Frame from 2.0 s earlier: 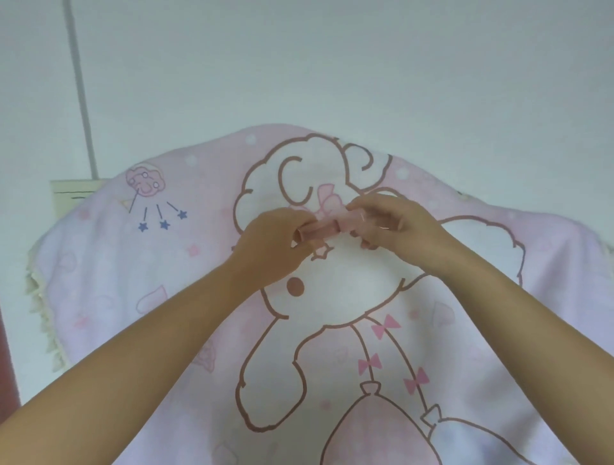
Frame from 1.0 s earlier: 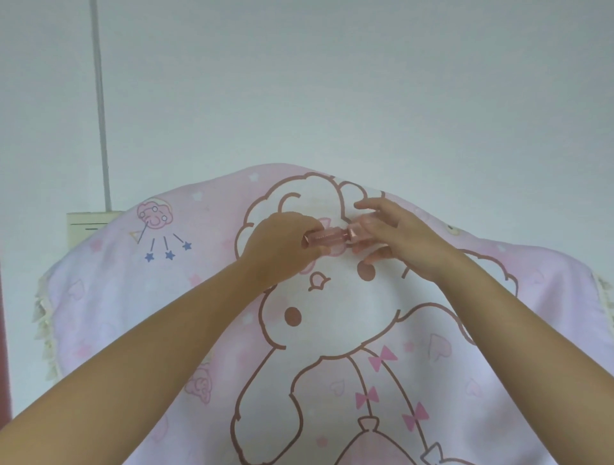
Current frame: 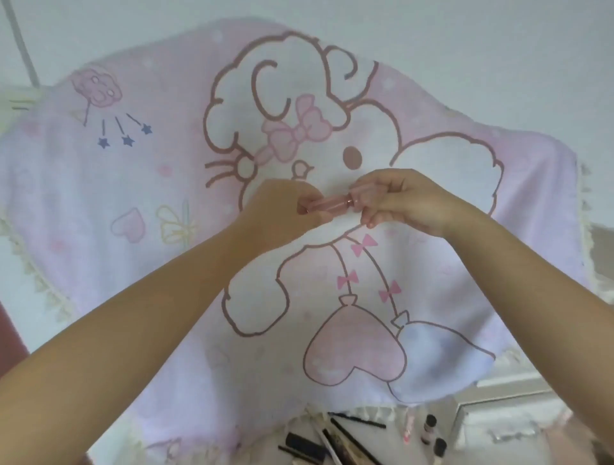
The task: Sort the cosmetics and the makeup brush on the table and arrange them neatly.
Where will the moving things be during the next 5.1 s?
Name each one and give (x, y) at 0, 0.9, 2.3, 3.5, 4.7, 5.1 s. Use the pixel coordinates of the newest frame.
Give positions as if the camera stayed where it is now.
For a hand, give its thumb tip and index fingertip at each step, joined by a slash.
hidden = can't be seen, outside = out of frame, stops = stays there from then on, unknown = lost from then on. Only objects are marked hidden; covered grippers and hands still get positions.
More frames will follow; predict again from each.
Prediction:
pink lip gloss tube: (345, 200) outside hidden (415, 451) (409, 448) (409, 448)
small bottle with black cap: hidden outside outside outside (363, 401) (360, 394)
left hand: (332, 206)/(319, 212) outside outside outside (350, 379)/(354, 405) (346, 377)/(354, 400)
right hand: (358, 203)/(348, 197) outside (418, 450)/(409, 445) (423, 441)/(413, 428) (371, 382)/(380, 407) (369, 386)/(365, 385)

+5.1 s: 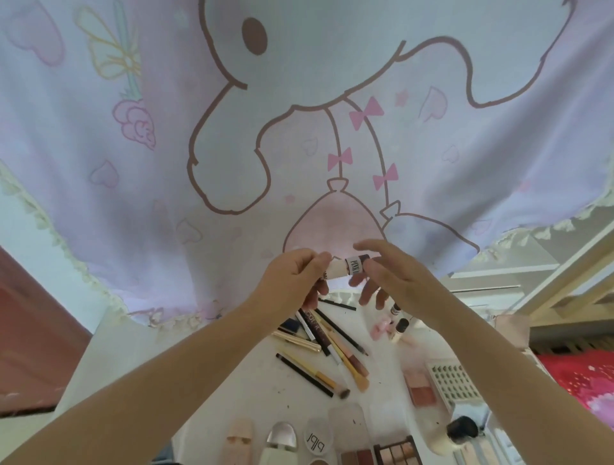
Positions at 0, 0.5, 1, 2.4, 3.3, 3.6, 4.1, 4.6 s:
small bottle with black cap: (343, 267) (345, 262) (341, 264) (384, 351) (390, 345) stops
left hand: (329, 253)/(334, 275) (325, 243)/(328, 273) (321, 244)/(325, 271) (275, 363)/(268, 370) (267, 370)/(262, 377) (262, 368)/(257, 375) (318, 345)/(325, 342) (349, 365)/(335, 377)
right hand: (352, 263)/(349, 261) (351, 266)/(350, 258) (342, 269)/(342, 239) (391, 347)/(382, 338) (359, 351)/(360, 345) (357, 366)/(355, 366) (347, 351)/(346, 364) (360, 335)/(351, 345)

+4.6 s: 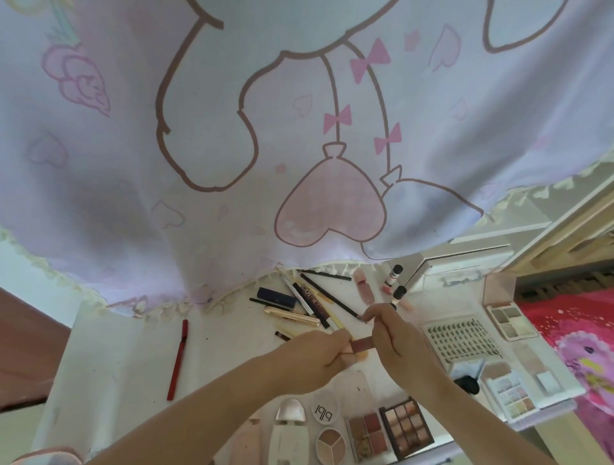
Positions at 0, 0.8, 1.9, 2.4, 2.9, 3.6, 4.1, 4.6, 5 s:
slim peach and brown makeup tube: (360, 345) (391, 290) (213, 292) (199, 341) (195, 341) (200, 316) (211, 333) stops
navy rectangular lipstick: (276, 297) (276, 297) (276, 297) (276, 297) (270, 296) (276, 296) (290, 311) (323, 304) (343, 323)
left hand: (360, 344)/(346, 357) (385, 289)/(379, 303) (201, 291)/(201, 305) (199, 343)/(195, 365) (196, 351)/(185, 359) (253, 313)/(239, 282) (276, 320)/(268, 316) (313, 312)/(307, 314) (335, 334)/(334, 335)
right hand: (371, 314)/(362, 325) (387, 275)/(386, 282) (233, 276)/(224, 251) (312, 355)/(309, 360) (277, 293)/(278, 282) (284, 289)/(281, 299) (331, 273)/(333, 287) (330, 274)/(340, 291) (340, 330)/(334, 323)

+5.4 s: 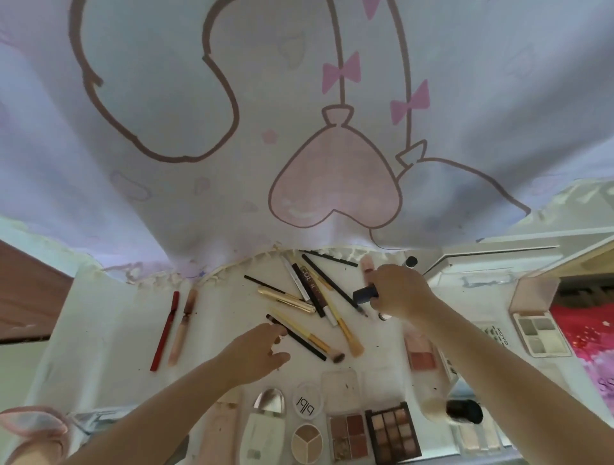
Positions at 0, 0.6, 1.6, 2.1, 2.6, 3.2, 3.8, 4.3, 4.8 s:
brown makeup pen with white cap: (317, 293) (317, 293) (320, 284) (304, 311) (303, 303) (295, 297) (281, 309) (270, 320) (262, 319)
left hand: (292, 349)/(291, 325) (249, 329)/(246, 305) (247, 352)/(229, 313) (304, 315)/(298, 296) (305, 301)/(297, 330) (294, 292)/(293, 305) (275, 304)/(278, 326) (263, 310)/(262, 335) (258, 310)/(256, 332)
right hand: (373, 295)/(372, 291) (377, 292)/(368, 270) (332, 299)/(335, 292) (325, 280)/(322, 299) (317, 278)/(323, 283) (318, 265)/(317, 286) (307, 289)/(300, 294) (297, 299)/(294, 312) (291, 304)/(281, 284)

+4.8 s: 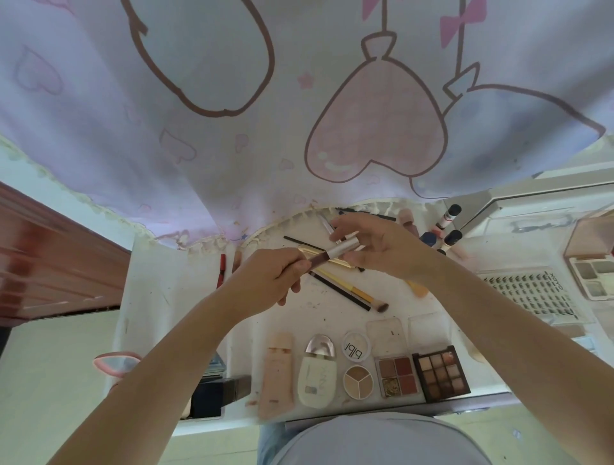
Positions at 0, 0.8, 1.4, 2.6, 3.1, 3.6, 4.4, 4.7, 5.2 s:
brown makeup pen with white cap: (316, 261) (332, 287) (254, 275) (240, 283) stops
black eyeliner pencil: (341, 290) (341, 290) (341, 290) (341, 263) (336, 264) (364, 247) (335, 246) (335, 246) (315, 252)
left hand: (306, 259)/(308, 278) (324, 284)/(323, 293) (255, 272)/(244, 282) (335, 267)/(326, 249) (320, 251)/(306, 269) (335, 236)/(317, 244) (313, 246)/(303, 251) (315, 245)/(305, 251) (309, 251)/(304, 255)
right hand: (338, 252)/(328, 231) (350, 276)/(349, 279) (371, 277)/(368, 275) (359, 253)/(348, 256) (358, 243)/(347, 249) (414, 235)/(401, 239) (379, 231)/(367, 238) (380, 234)/(370, 243) (354, 234)/(348, 233)

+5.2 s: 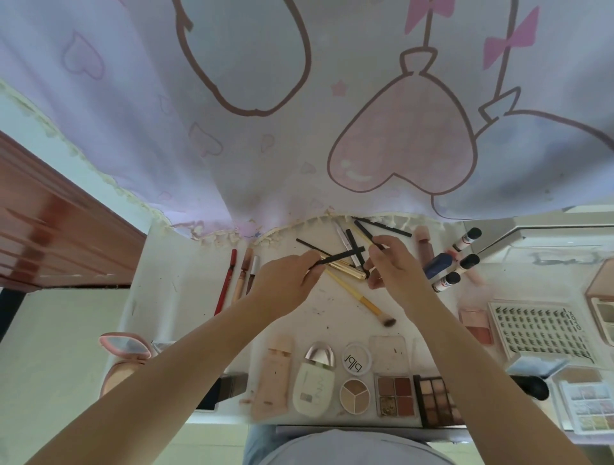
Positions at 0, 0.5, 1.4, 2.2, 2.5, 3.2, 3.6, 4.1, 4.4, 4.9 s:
black eyeliner pencil: (328, 260) (271, 268) (264, 289) stops
gold mascara tube: (347, 269) (334, 262) (358, 256) (419, 111) outside hidden hidden hidden hidden outside
left hand: (321, 258)/(316, 261) (269, 269)/(266, 279) (346, 261)/(342, 252) (405, 122)/(383, 130) outside unknown
right hand: (369, 246)/(363, 245) (353, 253)/(349, 255) (376, 234)/(378, 251) (447, 95)/(447, 97) outside unknown

